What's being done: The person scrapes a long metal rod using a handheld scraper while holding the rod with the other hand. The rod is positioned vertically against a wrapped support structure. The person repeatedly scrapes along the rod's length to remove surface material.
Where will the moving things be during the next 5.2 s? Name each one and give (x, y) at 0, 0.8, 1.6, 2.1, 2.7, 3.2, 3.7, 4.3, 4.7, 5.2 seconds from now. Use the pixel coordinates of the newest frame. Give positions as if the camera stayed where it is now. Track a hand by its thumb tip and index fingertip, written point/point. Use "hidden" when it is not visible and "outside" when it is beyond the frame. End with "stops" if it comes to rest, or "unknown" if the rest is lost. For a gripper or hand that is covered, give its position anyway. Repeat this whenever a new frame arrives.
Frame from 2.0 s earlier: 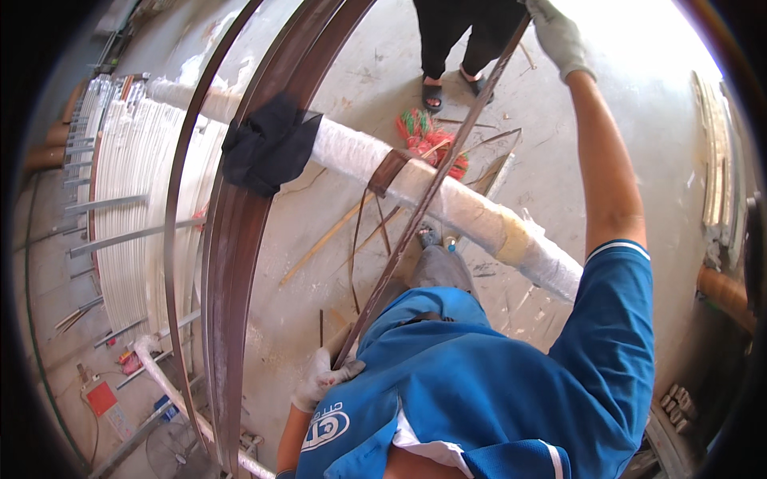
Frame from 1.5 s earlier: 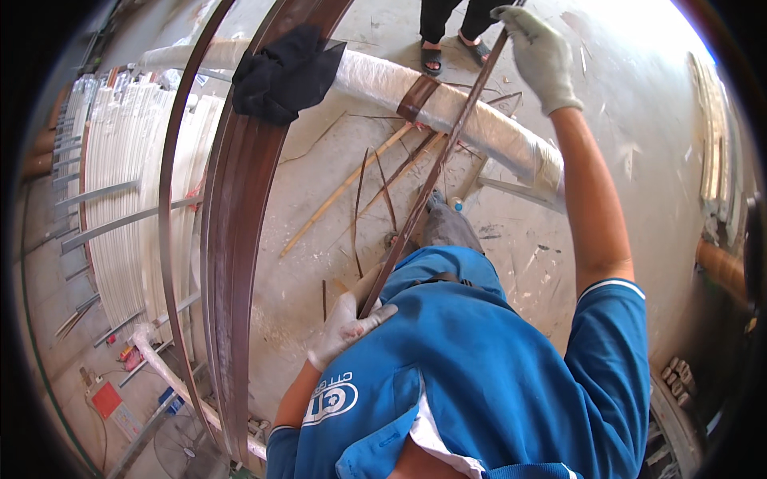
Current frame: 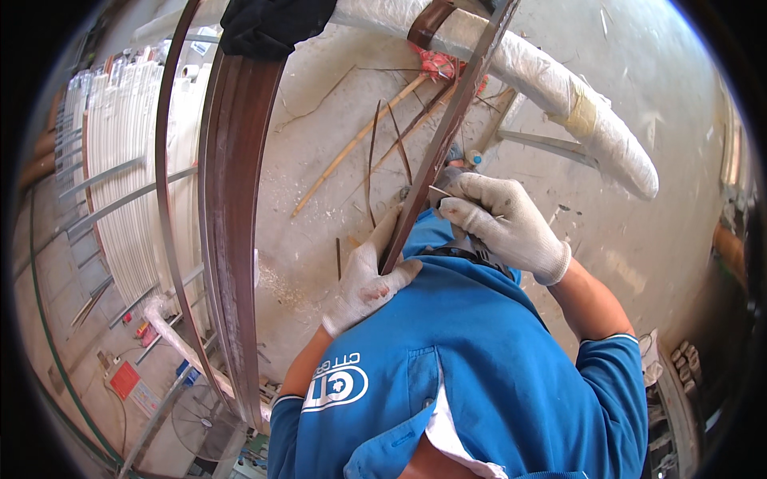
long thin brown metal rod: (448, 129) (448, 136) (448, 134) (451, 126) (451, 132) (443, 145) (451, 127) (449, 131) stops
small black-handled scraper blade: (446, 195) (442, 177) (465, 198) (457, 191) (691, 86) (484, 159) (554, 94) (477, 160) (486, 151) (496, 155)
right hand: (448, 204)/(453, 216) (444, 189)/(443, 197) (441, 208)/(452, 192) (460, 174)/(440, 157) (637, 45)/(604, 15) (481, 147)/(451, 133) (515, 88)/(505, 65) (466, 170)/(467, 155) (467, 156)/(468, 118) (477, 142)/(464, 118)

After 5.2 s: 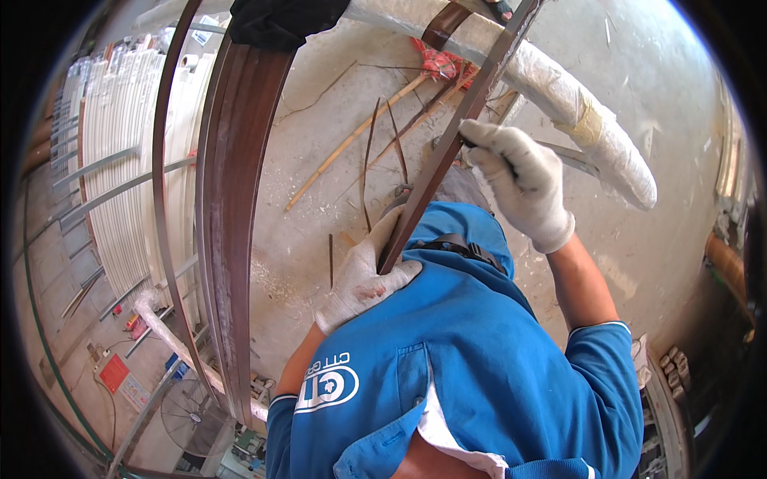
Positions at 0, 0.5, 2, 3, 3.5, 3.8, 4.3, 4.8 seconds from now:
small black-handled scraper blade: (503, 160) (483, 161) (489, 152) (545, 93) (504, 126) (495, 121) (498, 123) (500, 109)
right hand: (484, 146)/(473, 122) (475, 167)/(465, 129) (490, 161)/(470, 128) (539, 103)/(539, 75) (502, 132)/(495, 91) (490, 128)/(484, 88) (493, 128)/(489, 93) (496, 117)/(490, 85)

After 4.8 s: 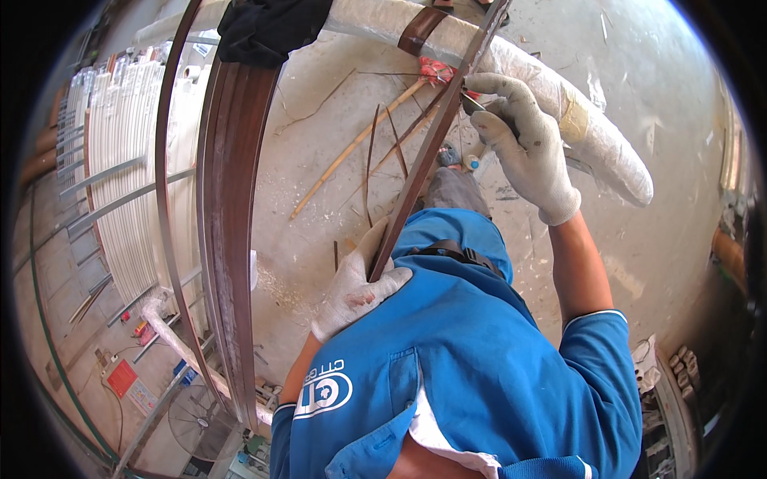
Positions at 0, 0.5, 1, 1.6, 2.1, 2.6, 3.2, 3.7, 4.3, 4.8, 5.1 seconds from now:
long thin brown metal rod: (435, 137) (434, 136) (435, 133) (435, 135) (435, 139) (438, 134) (438, 135) (438, 135) (438, 135) (437, 137) (445, 114)
small black-handled scraper blade: (482, 110) (500, 114) (491, 110) (508, 72) (483, 111) (497, 94) (491, 99) (487, 103) (525, 91) (493, 66) (491, 70)
left hand: (412, 273)/(397, 229) (412, 272)/(397, 226) (412, 271)/(395, 227) (414, 271)/(394, 225) (409, 276)/(394, 231) (411, 271)/(394, 229) (412, 272)/(394, 229) (412, 271)/(396, 233) (414, 272)/(399, 226) (415, 272)/(402, 232) (424, 256)/(410, 222)
right hand: (478, 118)/(470, 86) (476, 108)/(466, 90) (482, 120)/(471, 85) (512, 85)/(499, 60) (479, 122)/(468, 83) (499, 103)/(490, 65) (512, 75)/(499, 56) (487, 109)/(467, 78) (486, 101)/(488, 64) (477, 70)/(478, 52) (462, 79)/(470, 63)

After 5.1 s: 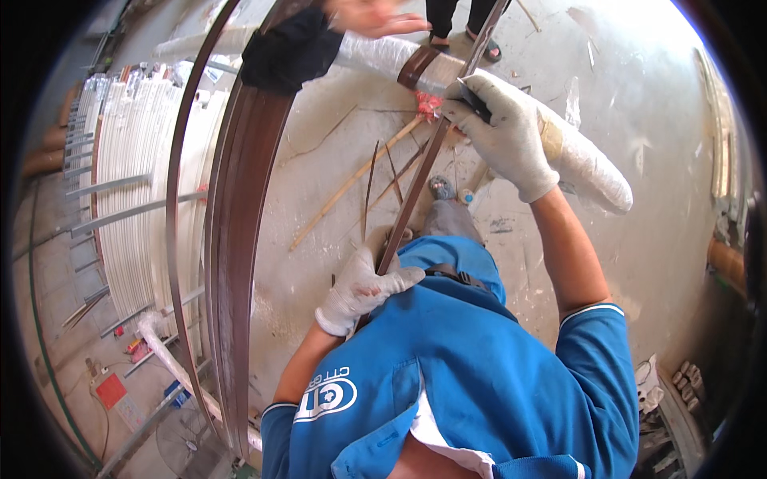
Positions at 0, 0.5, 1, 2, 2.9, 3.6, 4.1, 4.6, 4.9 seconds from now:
long thin brown metal rod: (435, 141) (450, 105) (467, 78) (457, 89) (464, 82) (466, 91) (462, 99) (460, 103) (456, 106)
small black-handled scraper blade: (475, 101) (532, 54) (538, 10) hidden hidden (531, 3) (512, 31) (540, 11) (521, 4)
left hand: (417, 272)/(405, 243) (411, 268)/(400, 236) (414, 276)/(400, 248) (409, 274)/(404, 238) (407, 290)/(398, 251) (403, 275)/(395, 243) (403, 277)/(396, 244) (408, 281)/(397, 247) (411, 280)/(398, 247)
right hand: (450, 110)/(456, 95) (509, 50)/(508, 27) (534, 10)/(531, 1) (445, 129)/(430, 114) (505, 28)/(480, 17) (519, 9)/outside (498, 45)/(498, 47) (514, 16)/(511, 1) (506, 9)/(509, 9)

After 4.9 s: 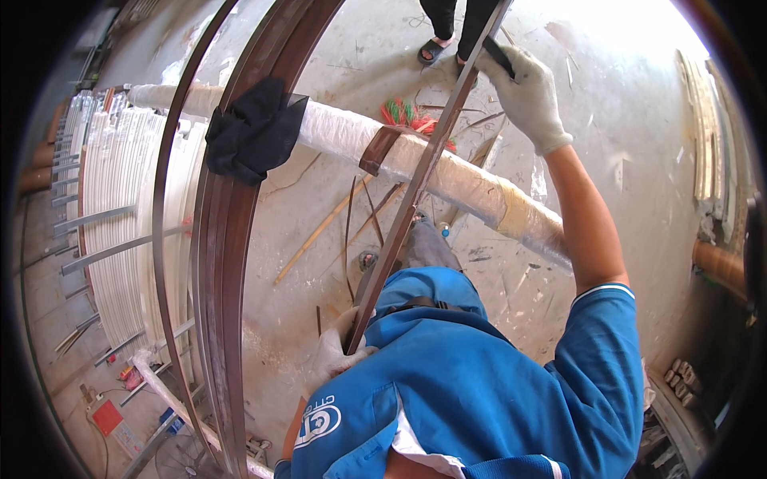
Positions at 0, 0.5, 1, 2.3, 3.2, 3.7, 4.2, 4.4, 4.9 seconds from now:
long thin brown metal rod: (423, 172) (419, 180) (416, 185) (424, 165) (424, 159) (422, 147) (438, 123) (424, 145) (415, 175)
small black-handled scraper blade: (497, 55) (481, 105) (495, 105) (461, 133) (484, 81) (482, 80) (514, 64) (490, 97) (498, 118)
left hand: (381, 351)/(370, 315) (382, 351)/(370, 315) (383, 354)/(372, 316) (380, 353)/(369, 315) (368, 351)/(355, 309) (362, 354)/(354, 313) (341, 355)/(351, 313) (347, 353)/(350, 311) (359, 350)/(356, 309)
right hand: (480, 63)/(483, 60) (465, 108)/(464, 97) (466, 116)/(469, 100) (451, 141)/(452, 127) (485, 108)/(475, 69) (492, 93)/(483, 80) (509, 69)/(500, 39) (497, 102)/(474, 68) (472, 115)/(461, 94)

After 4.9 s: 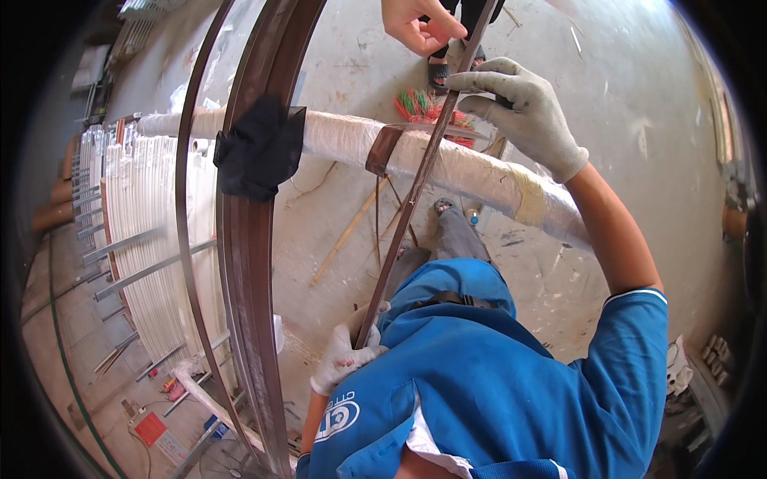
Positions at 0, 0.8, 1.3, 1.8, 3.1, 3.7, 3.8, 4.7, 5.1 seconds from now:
long thin brown metal rod: (423, 171) (423, 181) (421, 189) (427, 189) (427, 193) (416, 204) stops
small black-handled scraper blade: (501, 101) (455, 97) (481, 97) (507, 97) (495, 103) (491, 116) (484, 113) (484, 131) hidden
right hand: (473, 101)/(457, 82) (463, 109)/(452, 91) (465, 102)/(459, 88) (478, 110)/(468, 91) (465, 108)/(456, 87) (463, 126)/(456, 106) (461, 121)/(453, 106) (454, 138)/(439, 117) (452, 229)/(446, 219)

